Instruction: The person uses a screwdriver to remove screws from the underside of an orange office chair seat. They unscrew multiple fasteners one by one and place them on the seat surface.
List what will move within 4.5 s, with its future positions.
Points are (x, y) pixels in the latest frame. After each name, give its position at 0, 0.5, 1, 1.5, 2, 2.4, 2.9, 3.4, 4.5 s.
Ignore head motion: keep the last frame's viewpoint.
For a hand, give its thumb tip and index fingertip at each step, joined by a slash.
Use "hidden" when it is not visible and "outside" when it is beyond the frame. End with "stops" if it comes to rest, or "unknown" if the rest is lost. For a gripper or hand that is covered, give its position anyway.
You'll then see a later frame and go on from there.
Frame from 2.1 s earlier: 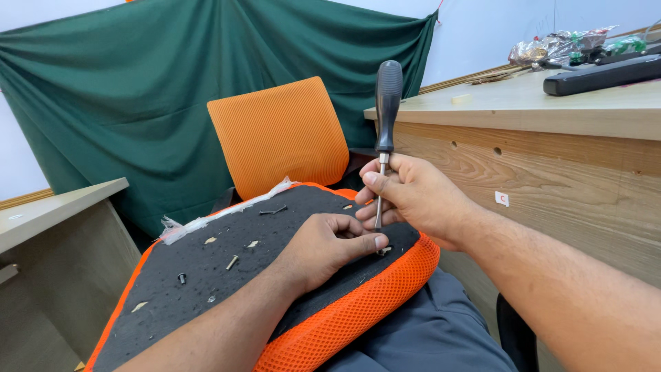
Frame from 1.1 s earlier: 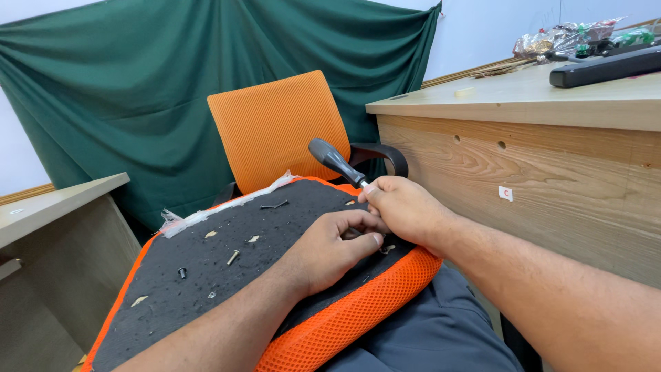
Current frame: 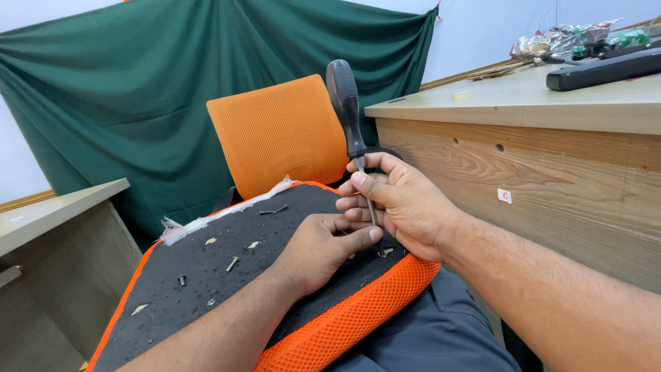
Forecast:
right hand: (360, 174)/(353, 170) (368, 134)/(344, 143) (368, 126)/(350, 134) (366, 135)/(347, 140) (363, 131)/(342, 141) (353, 133)/(345, 142) (356, 134)/(345, 140) (360, 137)/(341, 148) (353, 141)/(352, 143)

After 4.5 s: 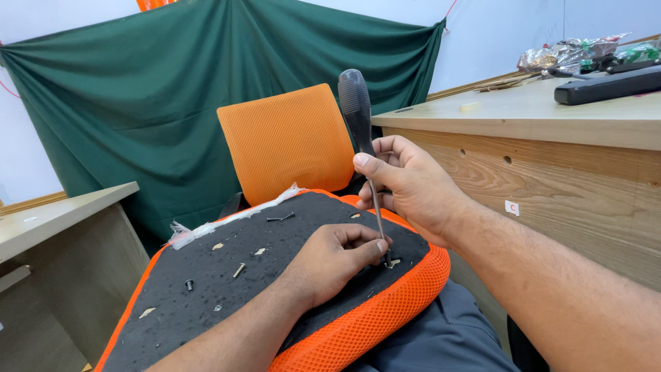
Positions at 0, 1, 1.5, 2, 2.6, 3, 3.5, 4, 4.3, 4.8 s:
black-handled screwdriver: (368, 160) (396, 186) (390, 196) (390, 192) (386, 202) (381, 203) (384, 203) (387, 203) stops
left hand: (385, 246)/(387, 246) (391, 256)/(397, 252) (394, 262)/(395, 260) (397, 248)/(397, 251) (397, 250)/(396, 254) (397, 249)/(387, 254) (393, 253)/(390, 257) (393, 257)/(397, 255) (395, 258)/(384, 254) (394, 260)/(384, 259)
right hand: (364, 153)/(362, 155) (398, 166)/(389, 178) (389, 179)/(383, 192) (389, 174)/(385, 185) (382, 183)/(378, 192) (378, 188)/(374, 197) (379, 187)/(376, 197) (383, 185)/(380, 195) stops

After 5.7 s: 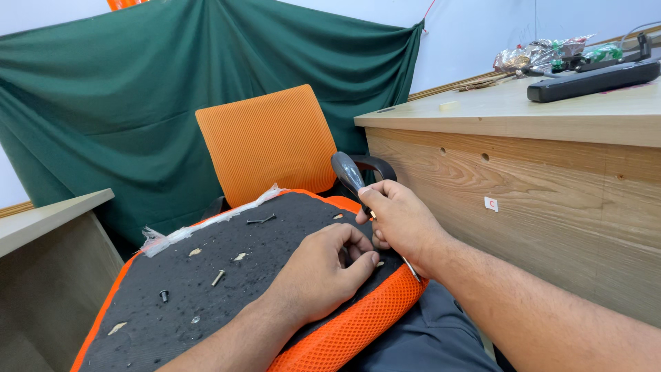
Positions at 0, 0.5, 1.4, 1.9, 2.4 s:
left hand: (372, 262)/(365, 261) (370, 262)/(381, 256) (375, 265)/(384, 264) (372, 258)/(374, 253) (379, 260)/(373, 258)

